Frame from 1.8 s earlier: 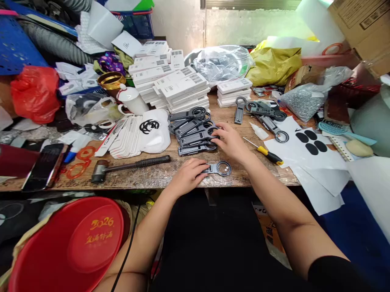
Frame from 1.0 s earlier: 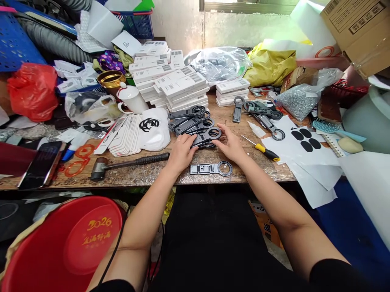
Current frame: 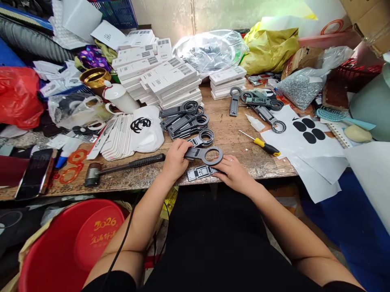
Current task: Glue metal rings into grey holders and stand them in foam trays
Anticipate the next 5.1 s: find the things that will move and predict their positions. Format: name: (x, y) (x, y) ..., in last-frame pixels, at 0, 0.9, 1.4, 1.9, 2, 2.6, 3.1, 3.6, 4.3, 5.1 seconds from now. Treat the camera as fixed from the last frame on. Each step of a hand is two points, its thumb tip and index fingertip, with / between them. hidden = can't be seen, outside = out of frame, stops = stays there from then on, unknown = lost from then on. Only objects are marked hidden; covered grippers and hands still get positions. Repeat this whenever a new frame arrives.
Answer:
grey ring holder: (206, 171) (216, 175) (224, 175) (224, 175) (224, 175) (224, 175) (224, 175) (231, 173) stops
grey ring holder: (203, 154) (213, 158) (220, 161) stops
grey ring holder: hidden (198, 149) (198, 149) (202, 150) (205, 148) (209, 150) (212, 150) stops
small translucent glue bottle: (257, 124) (257, 124) (257, 124) (257, 124) (257, 124) (257, 124) (255, 123) (272, 152) (256, 160) (256, 155)
glue bottle nozzle cap: (249, 118) (249, 118) (249, 118) (249, 118) (249, 118) (249, 118) (248, 118) (255, 160) (242, 162) (243, 160)
left hand: (184, 153)/(193, 147) (207, 163)/(210, 155) (217, 167)/(222, 158) (195, 153)/(197, 146) (193, 149)/(196, 145) (197, 157)/(200, 151) (202, 160)/(203, 154) (228, 180)/(232, 173) (230, 178)/(235, 176) (230, 177)/(234, 176)
right hand: (213, 173)/(207, 167) (226, 176)/(219, 171) (235, 180)/(232, 168) (218, 146)/(214, 139) (221, 142)/(217, 137) (222, 143)/(220, 141) (249, 127)/(252, 119) (266, 154)/(265, 154) (245, 162)/(247, 160) (246, 156)/(249, 157)

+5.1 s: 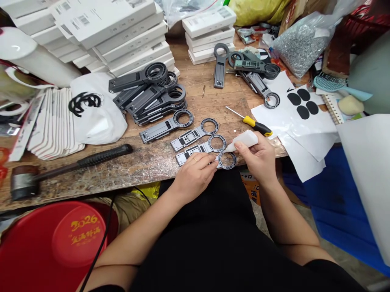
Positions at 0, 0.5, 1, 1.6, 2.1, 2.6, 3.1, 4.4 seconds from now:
grey ring holder: (219, 162) (219, 162) (218, 162) (218, 162) (218, 162) (218, 162) (219, 163) (218, 181)
small translucent glue bottle: (246, 140) (243, 144) (244, 146) (243, 148) (239, 155) (242, 164) (245, 147) (232, 155)
glue bottle nozzle cap: (230, 148) (227, 149) (227, 150) (227, 151) (224, 156) (227, 164) (233, 148) (212, 131)
left hand: (215, 168)/(220, 165) (215, 168)/(219, 165) (215, 168)/(220, 165) (215, 168)/(219, 165) (216, 167)/(219, 164) (216, 168)/(220, 166) (216, 168)/(220, 165) (229, 138)/(219, 130)
right hand: (235, 142)/(237, 142) (228, 148)/(234, 144) (231, 147)/(234, 145) (229, 149)/(231, 147) (225, 157)/(227, 153) (225, 166)/(228, 162) (228, 146)/(233, 147) (236, 140)/(215, 144)

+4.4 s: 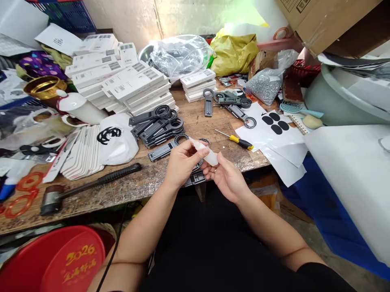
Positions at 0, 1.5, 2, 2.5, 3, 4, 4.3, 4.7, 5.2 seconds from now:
small translucent glue bottle: (209, 157) (252, 168) (273, 167) (267, 187) (197, 161) (128, 214) (94, 255) (138, 220) (170, 193)
glue bottle nozzle cap: (196, 144) (268, 156) (290, 158) (285, 172) (210, 147) (138, 186) (110, 215) (155, 187) (182, 166)
left hand: (211, 149)/(207, 145) (263, 179)/(250, 182) (264, 167)/(268, 161) (289, 219)/(256, 203) (206, 167)/(204, 164) (153, 223)/(144, 199) (136, 267)/(142, 231) (126, 246)/(166, 214) (151, 184)/(189, 192)
right hand: (218, 151)/(206, 156) (251, 153)/(264, 169) (280, 150)/(281, 170) (263, 173)/(280, 185) (183, 151)/(213, 162) unknown

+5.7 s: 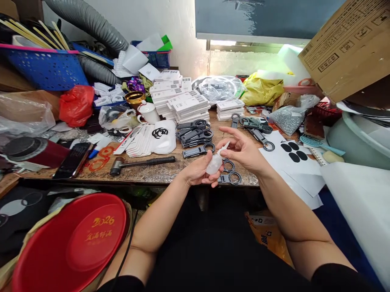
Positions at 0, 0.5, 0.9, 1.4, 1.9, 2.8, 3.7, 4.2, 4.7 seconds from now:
small translucent glue bottle: (214, 165) (214, 161) (224, 141) (230, 142) (239, 125) hidden hidden hidden hidden
glue bottle nozzle cap: (223, 150) (236, 142) (243, 151) (242, 158) (243, 154) hidden hidden hidden hidden
left hand: (212, 148)/(222, 171) (214, 148)/(221, 166) (234, 145)/(226, 144) (232, 150)/(232, 142) (242, 132)/(245, 115) unknown
right hand: (218, 154)/(217, 132) (234, 147)/(231, 126) (243, 152)/(242, 148) (240, 161)/(239, 154) (247, 161)/(243, 152) outside unknown

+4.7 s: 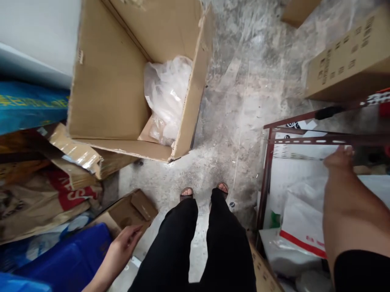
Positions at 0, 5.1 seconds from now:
left hand: (144, 230)/(143, 228) outside
right hand: (328, 156)/(340, 147) outside

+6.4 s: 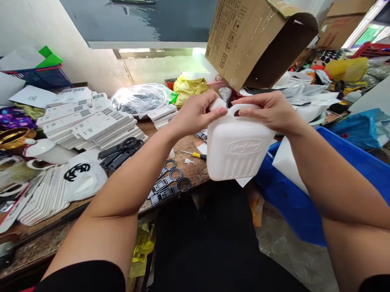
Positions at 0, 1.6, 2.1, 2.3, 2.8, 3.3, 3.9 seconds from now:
small translucent glue bottle: (172, 153) (172, 153) (171, 150) (169, 146) (169, 144) (168, 144) (171, 145)
large white plastic jug: (239, 144) (250, 138) (236, 126) (230, 121) (216, 116) (212, 114) (217, 110)
white round jug cap: (218, 106) (191, 143) stops
left hand: (228, 111)/(214, 111) (174, 145)/(170, 131) (174, 155)/(172, 151) (173, 150)/(169, 149) (172, 150)/(169, 147) (170, 150)/(168, 143) (175, 150)/(172, 144)
right hand: (235, 112)/(232, 104) (233, 153)/(245, 141) unknown

